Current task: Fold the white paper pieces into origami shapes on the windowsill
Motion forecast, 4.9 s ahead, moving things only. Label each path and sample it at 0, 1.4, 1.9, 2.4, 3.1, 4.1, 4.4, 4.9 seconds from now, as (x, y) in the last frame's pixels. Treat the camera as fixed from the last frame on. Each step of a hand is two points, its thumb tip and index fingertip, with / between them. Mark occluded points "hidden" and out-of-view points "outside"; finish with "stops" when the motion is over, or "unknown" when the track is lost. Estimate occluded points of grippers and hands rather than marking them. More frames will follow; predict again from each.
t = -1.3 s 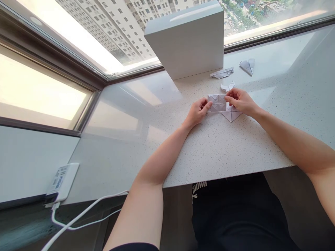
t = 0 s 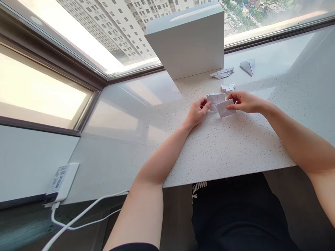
stack of square paper origami: (215, 100) (218, 104) (218, 103) (218, 104) (221, 98) (255, 82) stops
left hand: (212, 101)/(210, 107) (215, 108)/(210, 111) stops
right hand: (222, 110)/(228, 105) (219, 108)/(224, 104) (222, 106)/(227, 106) (222, 106)/(228, 108) (223, 97)/(230, 98) (261, 82)/(262, 79) (260, 82)/(260, 81) (255, 79)/(257, 82)

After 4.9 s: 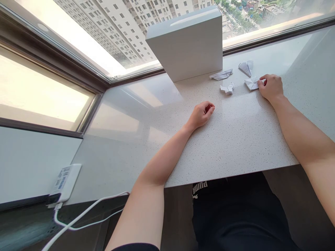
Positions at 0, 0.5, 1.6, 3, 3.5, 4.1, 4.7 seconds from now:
left hand: (213, 108)/(213, 110) (213, 108)/(213, 110) (215, 112)/(216, 114) (215, 108)/(213, 112) (216, 105)/(205, 113) (210, 104)/(199, 115) (207, 104)/(197, 117)
right hand: (253, 80)/(256, 83) (257, 79)/(258, 81) (218, 115)/(223, 116) (219, 114)/(221, 114) (220, 115)/(225, 114) (221, 115)/(232, 113) (221, 115)/(234, 114)

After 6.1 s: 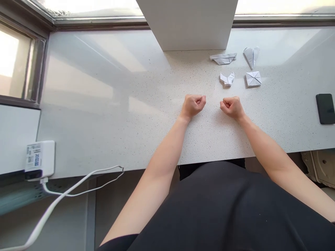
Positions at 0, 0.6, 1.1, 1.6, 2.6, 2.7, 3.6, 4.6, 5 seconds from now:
stack of square paper origami: (253, 79) (253, 79) (253, 79) (253, 79) (230, 68) (227, 75) hidden hidden hidden
paper origami heart: (251, 56) (251, 56) (251, 56) (251, 56) (243, 85) (242, 90) hidden hidden hidden
paper origami boat: (224, 59) (224, 59) (224, 59) (224, 59) (210, 62) (209, 64) (207, 67) hidden hidden
left hand: (206, 96)/(192, 105) (209, 95)/(193, 103) (209, 95)/(194, 103) (210, 91)/(193, 97) (210, 90)/(194, 96) (210, 89)/(194, 96) (213, 70)/(205, 65) (222, 124)/(222, 102) (219, 111)/(218, 99)
right hand: (217, 104)/(230, 107) (218, 100)/(230, 104) (220, 95)/(232, 102) (279, 63)/(277, 62) (223, 71)/(224, 63) (219, 77)/(219, 70) (229, 89)/(238, 81) (230, 92)/(228, 89) (228, 93)/(230, 90)

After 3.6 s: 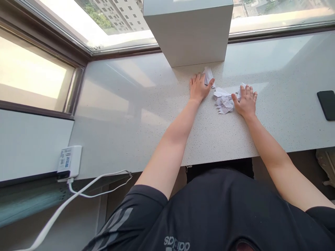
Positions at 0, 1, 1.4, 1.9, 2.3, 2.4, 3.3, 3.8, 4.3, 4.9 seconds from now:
left hand: (215, 78)/(207, 75) (226, 126)/(225, 106) (222, 115)/(221, 103) (217, 105)/(211, 92) (211, 104)/(209, 100) (211, 105)/(210, 102) (217, 110)/(214, 102) (225, 124)/(222, 101) (223, 120)/(227, 111) (212, 105)/(210, 102)
right hand: (231, 94)/(239, 86) (231, 96)/(229, 94) (229, 97)/(231, 95) (223, 103)/(227, 95) (216, 113)/(221, 98) (217, 112)/(220, 98) (229, 99)/(226, 99) (230, 102)/(229, 100) (226, 96)/(225, 92) (223, 99)/(218, 93)

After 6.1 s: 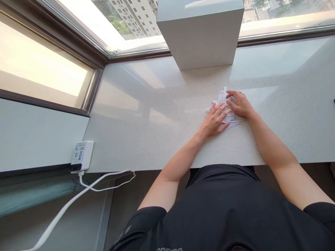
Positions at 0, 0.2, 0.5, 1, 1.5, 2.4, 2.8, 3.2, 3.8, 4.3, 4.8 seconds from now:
left hand: (228, 122)/(231, 110) (227, 120)/(217, 98) (226, 119)/(219, 97) (225, 116)/(217, 93) (205, 105)/(200, 89) (213, 104)/(210, 99) (217, 108)/(212, 98) (221, 111)/(216, 108) (216, 104)/(209, 104) (213, 102)/(207, 99) (209, 99)/(205, 98)
right hand: (226, 102)/(223, 93) (225, 104)/(222, 98) (223, 106)/(221, 98) (220, 111)/(224, 107) (229, 105)/(227, 101) (223, 106)/(222, 101) (227, 104)/(226, 102) (229, 101)/(230, 99) (227, 105)/(224, 100) (225, 103)/(221, 100) (226, 101)/(224, 101)

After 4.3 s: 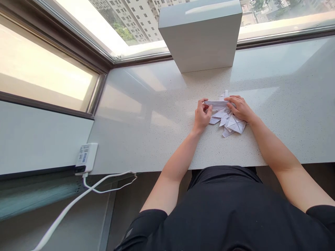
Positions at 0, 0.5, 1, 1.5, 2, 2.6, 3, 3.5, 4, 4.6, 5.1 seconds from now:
paper origami boat: (216, 105) (214, 103) (215, 97) (214, 97) (216, 97) (215, 99) (220, 100) (221, 100) (220, 99) (221, 97) (219, 96)
paper origami boat: hidden (210, 126) (210, 126) (210, 126) (210, 126) (210, 126) (210, 126) (210, 126) (210, 126) (210, 125) (216, 105)
left hand: (213, 104)/(208, 100) (209, 101)/(205, 100) (210, 93)/(206, 93) (210, 94)/(208, 95) (210, 94)/(207, 96) (213, 97)/(211, 96) (214, 96)/(212, 98) (214, 96)/(212, 98) (213, 94)/(211, 96) (212, 95)/(211, 94) (210, 96)/(213, 93)
right hand: (225, 104)/(221, 102) (226, 103)/(224, 102) (232, 103)/(225, 97) (230, 105)/(227, 104) (230, 104)/(228, 104) (232, 97)/(232, 100) (231, 99)/(231, 101) (230, 100)/(229, 102) (226, 103)/(224, 100) (217, 118)/(219, 115) (225, 102)/(230, 100)

